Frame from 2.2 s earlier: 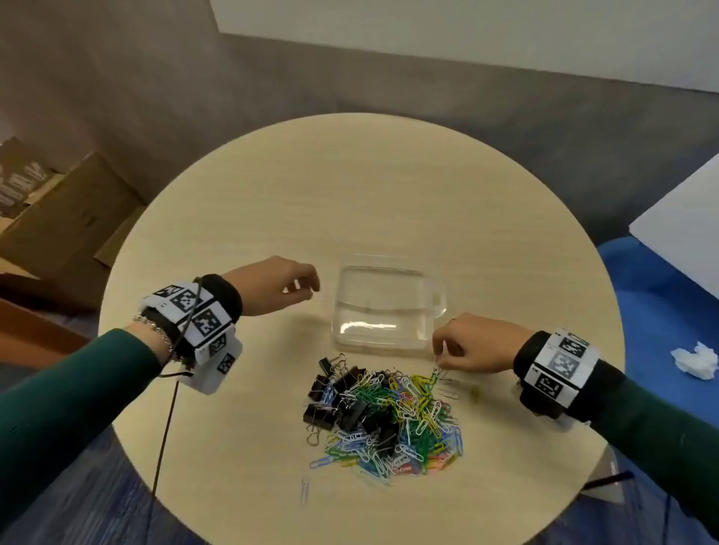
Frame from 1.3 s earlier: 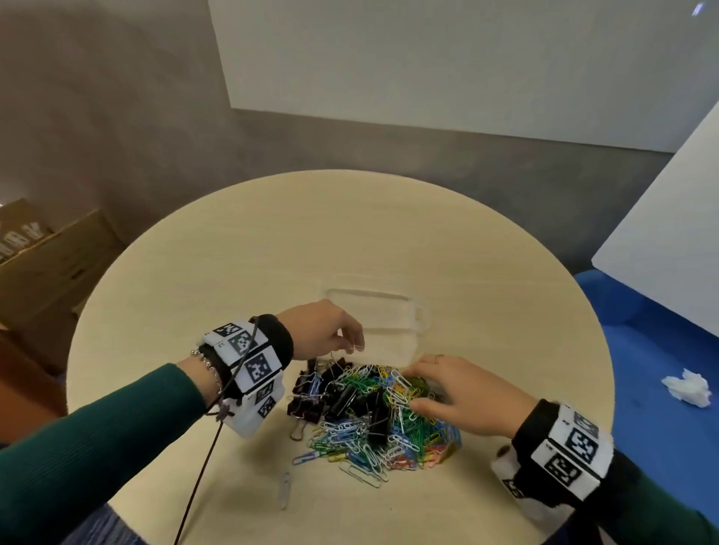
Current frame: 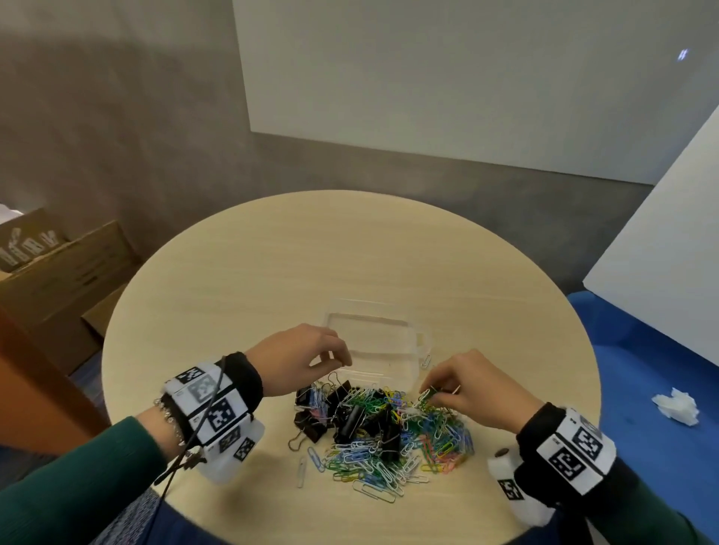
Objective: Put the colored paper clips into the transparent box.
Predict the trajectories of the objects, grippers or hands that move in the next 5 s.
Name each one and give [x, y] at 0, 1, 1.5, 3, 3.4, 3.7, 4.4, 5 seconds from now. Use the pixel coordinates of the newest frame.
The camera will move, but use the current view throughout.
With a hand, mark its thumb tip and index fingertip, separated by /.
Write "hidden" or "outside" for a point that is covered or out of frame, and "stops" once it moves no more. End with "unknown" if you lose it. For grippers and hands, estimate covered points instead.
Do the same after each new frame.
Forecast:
pile of colored paper clips: [393, 440] [393, 440] [393, 440] [393, 440] [393, 440] [393, 440] [381, 447] [379, 444]
yellow paper clip: [425, 396] [399, 353] [399, 353] [399, 353] [399, 353] hidden hidden hidden
bunch of mixed-color paper clips: hidden hidden hidden [434, 404] [444, 396] [423, 357] [378, 360] [378, 360]
left hand: [341, 360]/[352, 364] [384, 380]/[392, 386] [414, 416]/[412, 392] [426, 391]/[427, 382] [410, 395]/[406, 377] [392, 395]/[387, 381] [346, 451]/[373, 397] [359, 420]/[373, 385]
right hand: [426, 401]/[416, 395] [426, 378]/[425, 363] [439, 428]/[442, 413] [438, 436]/[438, 408] [443, 405]/[446, 399] [424, 357]/[428, 361] [390, 470]/[372, 402] [391, 441]/[383, 407]

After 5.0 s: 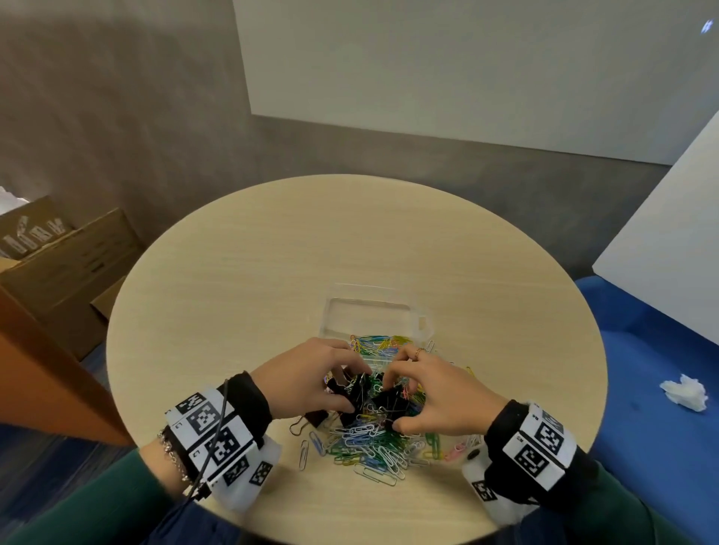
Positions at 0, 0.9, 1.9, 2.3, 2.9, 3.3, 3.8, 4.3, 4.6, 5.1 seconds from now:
bunch of black binder clips: [391, 405] [404, 401] [450, 335] [473, 331] [466, 346] [470, 341] stops
black binder clip: [346, 399] [281, 367] [250, 368] stops
black binder clip: hidden [337, 412] [334, 412] [332, 399] [263, 388] [262, 400] stops
large black binder clip: [316, 416] [316, 416] [316, 416] [316, 416] [316, 416] [316, 416] [305, 404] [292, 386] [260, 348] [248, 347]
large black binder clip: hidden [340, 380] [340, 380] [340, 380] [340, 380] [340, 380] [343, 380] [338, 369] [310, 358] [275, 345]
left hand: [359, 406]/[374, 371] [280, 380]/[293, 350] [339, 420]/[353, 403] [332, 404]/[350, 395] [271, 395]/[287, 389] [279, 410]/[286, 382] [307, 398]/[309, 385] [294, 372]/[289, 375] [262, 335]/[259, 340] [251, 343]/[261, 327]
right hand: [392, 426]/[384, 392] [392, 422]/[396, 391] [441, 353]/[429, 338] [461, 346]/[467, 343] [454, 329]/[469, 296] [351, 361]/[329, 353] [356, 360]/[345, 372] [349, 356]/[341, 363] [314, 337]/[309, 342] [305, 331]/[290, 335]

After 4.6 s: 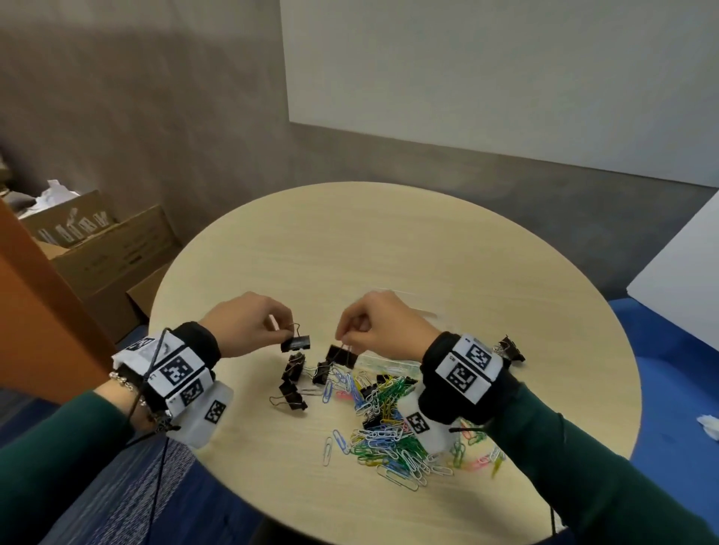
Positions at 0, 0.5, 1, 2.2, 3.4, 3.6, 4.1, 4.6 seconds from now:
pile of colored paper clips: [393, 436] [393, 436] [391, 419] [395, 432] [398, 442] [388, 446] [397, 451] [398, 450]
large black binder clip: [342, 356] [311, 340] stops
small black binder clip: hidden hidden hidden [366, 397] [365, 382] [341, 369] hidden hidden
left hand: [294, 332]/[291, 336] [282, 339]/[292, 324] [302, 367]/[340, 370] [348, 399]/[371, 384] [373, 386]/[383, 374] [346, 367]/[360, 360] [349, 374]/[395, 372] [337, 374]/[385, 362]
right hand: [345, 337]/[339, 341] [336, 330]/[321, 333] [356, 414]/[331, 411] [405, 451]/[382, 407] [397, 410]/[385, 397] [368, 427]/[345, 395] [392, 415]/[372, 405] [403, 423]/[388, 415]

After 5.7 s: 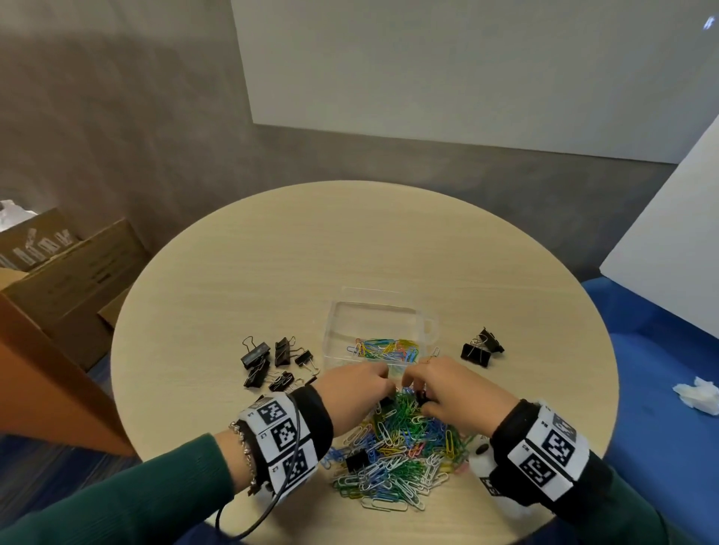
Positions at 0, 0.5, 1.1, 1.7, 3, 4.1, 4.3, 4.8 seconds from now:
small black binder clip: [386, 402] [378, 411] [370, 413] [313, 371] [302, 373] [302, 373] [302, 373] hidden
small black binder clip: [422, 397] [434, 384] [433, 385] [375, 404] [329, 393] hidden hidden hidden
small black binder clip: [357, 461] [357, 461] [357, 461] [357, 461] [347, 456] hidden hidden [348, 413]
left hand: [371, 392]/[389, 387] [378, 414]/[380, 398] [368, 416]/[366, 401] [300, 356]/[316, 368] [363, 483]/[352, 436] [352, 460]/[370, 416] [352, 437]/[375, 410] [324, 409]/[330, 395]
right hand: [420, 404]/[400, 385] [428, 390]/[414, 380] [422, 393]/[410, 383] [374, 421]/[364, 407] [403, 442]/[394, 419] [441, 429]/[429, 396] [427, 449]/[420, 413] [416, 407]/[400, 374]

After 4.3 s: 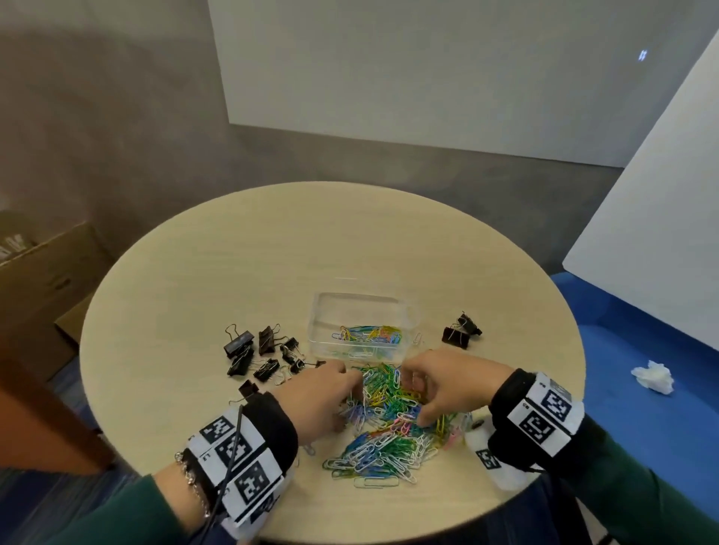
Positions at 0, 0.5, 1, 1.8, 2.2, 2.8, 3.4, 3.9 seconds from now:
pile of colored paper clips: [391, 427] [391, 422] [382, 433] [403, 396] [391, 419] [380, 423] [393, 425] [395, 426]
small black binder clip: hidden [336, 393] [332, 403] [301, 380] hidden hidden hidden hidden
left hand: [340, 418]/[362, 391] [312, 391]/[317, 377] [327, 387]/[339, 383] [287, 363]/[297, 364] [334, 372]/[343, 345] [339, 380]/[362, 341] [336, 386]/[345, 366] [336, 392]/[341, 375]
right hand: [415, 424]/[406, 392] [403, 384]/[386, 355] [383, 404]/[355, 368] [332, 488]/[298, 444] [401, 366]/[402, 367] [406, 414]/[395, 366] [438, 403]/[424, 353] [448, 406]/[437, 369]

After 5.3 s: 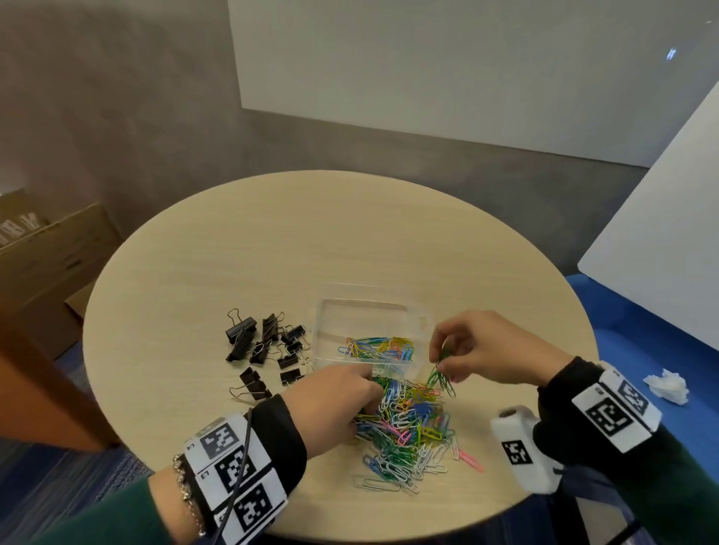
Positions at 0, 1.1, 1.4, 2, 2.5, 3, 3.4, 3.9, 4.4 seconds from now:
pile of colored paper clips: [404, 432] [404, 432] [404, 432] [404, 432] [379, 425] [393, 435] [396, 427] stops
bunch of green paper clips: [442, 376] [384, 346] [384, 346] [384, 346] [384, 346] hidden hidden hidden hidden
small black binder clip: hidden [332, 354] [334, 315] [309, 379] hidden hidden hidden hidden hidden
pinch of colored paper clips: hidden [422, 391] [404, 330] hidden hidden hidden hidden hidden hidden
pinch of colored paper clips: hidden hidden hidden hidden hidden [397, 397] [413, 339] [388, 345] [388, 345]
pinch of colored paper clips: hidden hidden hidden hidden hidden [357, 403] [349, 401] [355, 337] [367, 347]
left hand: [355, 414]/[376, 404] [347, 363]/[357, 360] [345, 323]/[356, 318] [308, 367]/[335, 370] [321, 393]/[337, 355] [351, 415]/[366, 390] [345, 390]/[357, 393] [360, 337]/[367, 337] [367, 350]/[378, 346]
right hand: [438, 367]/[435, 364] [422, 402]/[418, 392] [404, 334]/[401, 324] [403, 370]/[395, 367] [396, 433]/[377, 384] [414, 405]/[397, 405] [406, 343]/[401, 338] [408, 359]/[392, 357] [408, 360]/[389, 353]

